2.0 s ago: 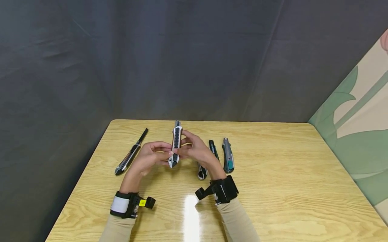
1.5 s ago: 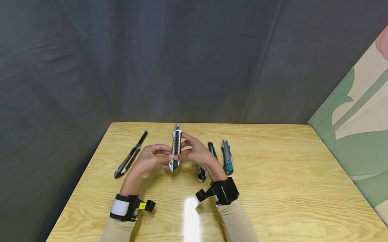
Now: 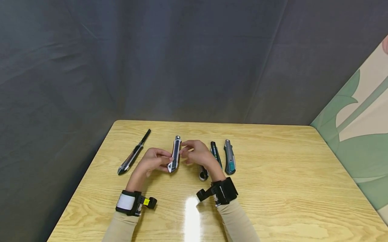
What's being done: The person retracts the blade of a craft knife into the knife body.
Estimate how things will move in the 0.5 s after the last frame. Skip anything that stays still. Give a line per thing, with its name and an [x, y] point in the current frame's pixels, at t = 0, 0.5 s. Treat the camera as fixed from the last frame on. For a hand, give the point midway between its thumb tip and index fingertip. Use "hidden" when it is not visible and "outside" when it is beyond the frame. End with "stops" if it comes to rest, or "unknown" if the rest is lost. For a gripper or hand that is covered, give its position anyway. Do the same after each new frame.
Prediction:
right hand: [186, 149] [197, 141]

